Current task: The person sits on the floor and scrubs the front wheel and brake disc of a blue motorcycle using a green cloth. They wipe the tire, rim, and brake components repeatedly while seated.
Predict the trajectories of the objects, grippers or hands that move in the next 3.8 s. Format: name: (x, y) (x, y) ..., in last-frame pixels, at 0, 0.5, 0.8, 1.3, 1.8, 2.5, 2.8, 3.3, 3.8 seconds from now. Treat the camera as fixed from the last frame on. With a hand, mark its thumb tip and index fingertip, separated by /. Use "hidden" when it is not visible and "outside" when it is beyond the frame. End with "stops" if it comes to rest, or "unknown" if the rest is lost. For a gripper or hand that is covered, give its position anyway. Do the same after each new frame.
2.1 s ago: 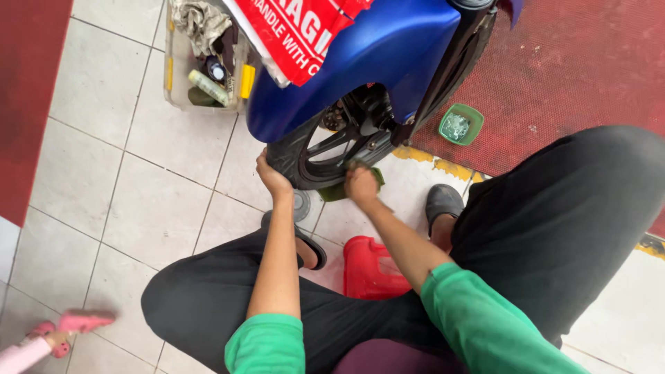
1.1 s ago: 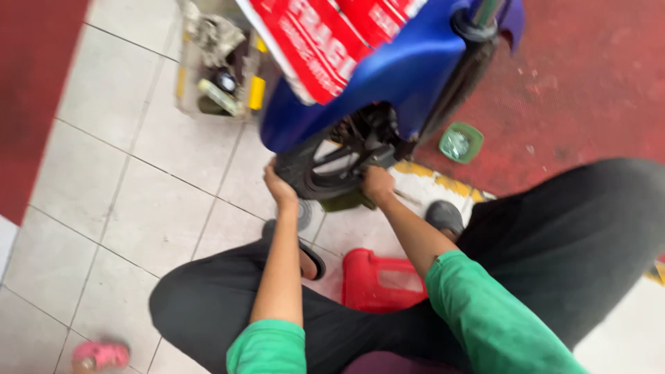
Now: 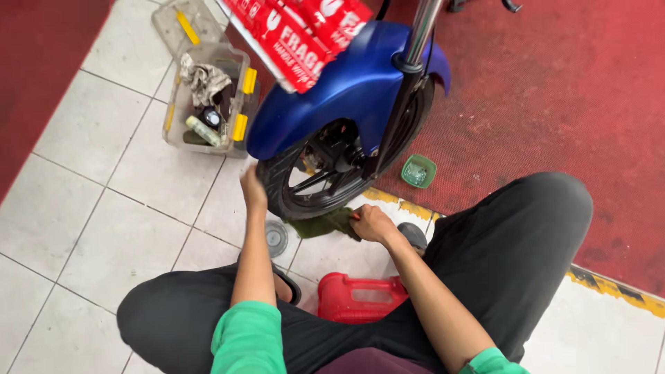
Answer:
dark green sponge with small brush: (346, 219) (352, 207) (346, 192) (339, 151) (343, 147) (364, 152) (358, 142) (345, 186) (351, 196)
motorcycle front wheel with blue fender: (338, 154) (346, 153) (344, 149) (341, 143) (341, 137) (345, 140) (343, 143) (345, 145) (347, 149)
left hand: (255, 155)/(272, 156) (267, 152)/(269, 151) (278, 155)/(280, 157) (283, 149)/(283, 148) (287, 144)/(287, 148) (283, 145)/(282, 146) (283, 144)/(279, 144) (278, 146)/(279, 147) (266, 156)/(268, 155)
right hand: (353, 221)/(355, 219) (357, 195)/(359, 210) (345, 196)/(349, 191) (337, 160)/(334, 158) (332, 160)/(335, 160) (356, 157)/(370, 158) (347, 145)/(363, 126) (344, 195)/(344, 187) (346, 208)/(348, 193)

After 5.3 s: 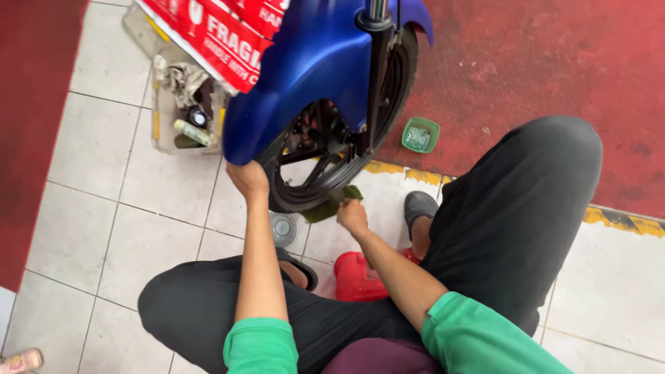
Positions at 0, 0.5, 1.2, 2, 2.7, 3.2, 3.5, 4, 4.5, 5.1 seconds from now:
dark green sponge with small brush: (339, 197) (317, 191) (305, 201) (306, 197) (323, 111) (328, 231) (408, 108) (430, 26) (427, 110) (393, 127)
motorcycle front wheel with blue fender: (327, 130) (325, 134) (322, 138) (328, 136) (323, 123) (330, 122) (331, 123) (334, 113) (332, 123) (342, 129)
left hand: (242, 150)/(243, 143) (236, 156)/(239, 151) (235, 158)/(238, 151) (242, 151)/(246, 147) (241, 135)/(243, 133) (243, 133)/(246, 132) (253, 131)/(256, 134) (254, 125)/(259, 128) (269, 140)/(276, 137) (294, 154)/(306, 160)
right hand: (336, 196)/(337, 195) (310, 196)/(311, 196) (300, 215)/(298, 203) (296, 202)/(296, 202) (322, 117)/(317, 118) (328, 224)/(330, 225) (414, 112)/(412, 120) (418, 52)/(415, 34) (438, 116)/(432, 116) (385, 142)/(387, 141)

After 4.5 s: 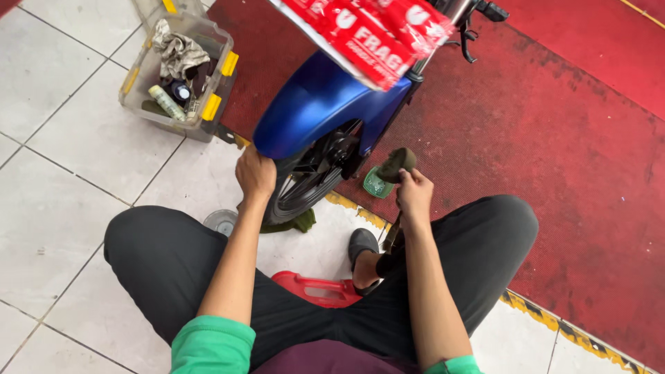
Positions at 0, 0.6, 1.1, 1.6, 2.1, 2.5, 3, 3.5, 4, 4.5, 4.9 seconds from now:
dark green sponge with small brush: (397, 166) (364, 172) (324, 187) (350, 154) (341, 161) (346, 158) (349, 153) (336, 163) (321, 199) (309, 173) (319, 169)
motorcycle front wheel with blue fender: (322, 148) (333, 155) (322, 157) (316, 164) (312, 165) (311, 165) (314, 163) (308, 166) (305, 168) stops
left hand: (263, 141)/(266, 142) (284, 160)/(289, 171) (270, 159)/(275, 171) (268, 160)/(272, 172) (268, 161)/(273, 170) (268, 161)/(272, 175) (268, 157)/(270, 173) (265, 162)/(268, 177) (260, 166)/(265, 180) (256, 164)/(257, 181) (253, 158)/(260, 172)
right hand: (404, 174)/(399, 172) (354, 182)/(355, 182) (321, 185)/(320, 182) (334, 159)/(339, 149) (332, 143)/(335, 135) (336, 148)/(338, 146) (344, 141)/(337, 146) (326, 162)/(318, 166) (321, 197)/(321, 196) (305, 174)/(308, 172) (310, 173)/(305, 164)

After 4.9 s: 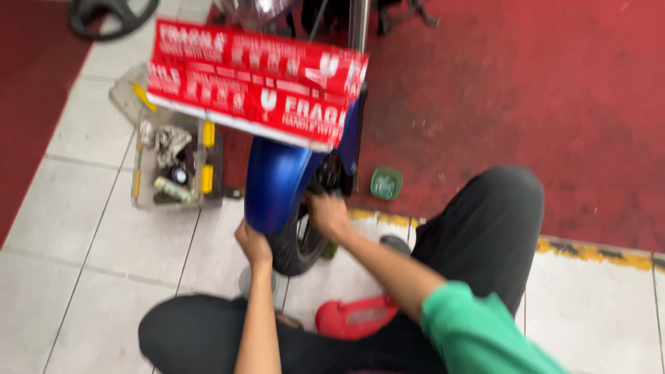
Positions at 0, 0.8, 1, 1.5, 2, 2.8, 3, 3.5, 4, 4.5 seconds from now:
dark green sponge with small brush: (316, 193) (327, 213) (329, 215) (319, 225) (318, 211) (294, 25) (290, 22) (319, 33) outside (352, 74)
left hand: (248, 211)/(261, 220) (248, 211)/(262, 217) (245, 214)/(258, 221) (240, 215)/(253, 226) (239, 218)/(250, 224) (240, 217)/(249, 228) (240, 217)/(250, 229) (237, 216)/(248, 227) (239, 215)/(250, 222) (242, 212)/(254, 219)
right hand: (308, 201)/(302, 194) (332, 214)/(333, 212) (328, 215)/(329, 213) (328, 208)/(324, 223) (327, 202)/(324, 211) (309, 25)/(308, 26) (304, 25)/(295, 16) (333, 24)/(325, 25) outside/(346, 8) outside

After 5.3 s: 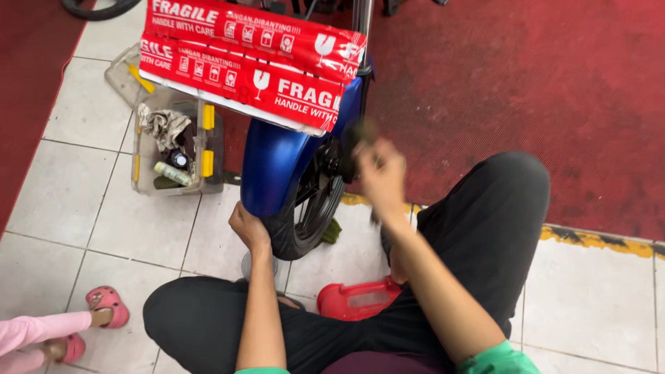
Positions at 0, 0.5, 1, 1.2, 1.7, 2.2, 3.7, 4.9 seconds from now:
dark green sponge with small brush: (359, 140) (300, 213) (329, 192) (310, 200) (389, 179) (425, 243) (576, 104) (445, 185)
motorcycle front wheel with blue fender: (294, 182) (292, 183) (292, 184) (296, 181) (340, 167) (352, 160) (339, 161) (339, 161)
red plastic stool: (359, 300) (359, 300) (359, 300) (359, 300) (359, 300) (359, 300) (361, 289) (344, 321)
left hand: (241, 200)/(254, 209) (236, 199)/(250, 205) (243, 196)/(254, 201) (254, 196)/(266, 192) (324, 207)/(342, 198) (389, 191)/(393, 178) (380, 259)/(368, 260) (384, 328)/(364, 321)
right hand: (366, 147)/(361, 153) (294, 208)/(293, 210) (329, 205)/(331, 202) (312, 207)/(316, 203) (387, 187)/(384, 189) (429, 179)/(424, 178) (590, 120)/(579, 119) (450, 191)/(455, 202)

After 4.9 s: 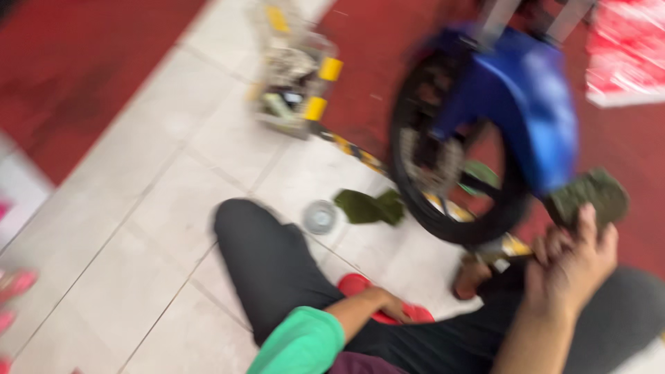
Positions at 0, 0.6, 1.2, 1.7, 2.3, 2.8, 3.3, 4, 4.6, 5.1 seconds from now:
dark green sponge with small brush: (586, 199) (471, 156) (488, 169) outside hidden hidden outside hidden hidden (411, 231)
small green plastic tub: (478, 177) (478, 177) (478, 177) (478, 177) (486, 189) (493, 199) outside hidden hidden hidden
red plastic stool: (384, 303) (341, 331) (295, 361) (378, 300) (388, 314) stops
left hand: (420, 328)/(397, 315) (417, 292)/(395, 283) (415, 298)/(396, 291) (414, 321)/(397, 317) (423, 252)/(422, 249) (429, 198)/(428, 195) (442, 184)/(442, 161) (383, 174)/(378, 154) (391, 173)/(385, 165) (390, 165)/(387, 157)
right hand: (591, 207)/(590, 220) (478, 151)/(467, 161) (483, 150)/(473, 160) outside (470, 198)/(476, 199) (515, 223)/(519, 218) outside (406, 261)/(411, 252) (363, 238)/(368, 229) (389, 237)/(398, 228)

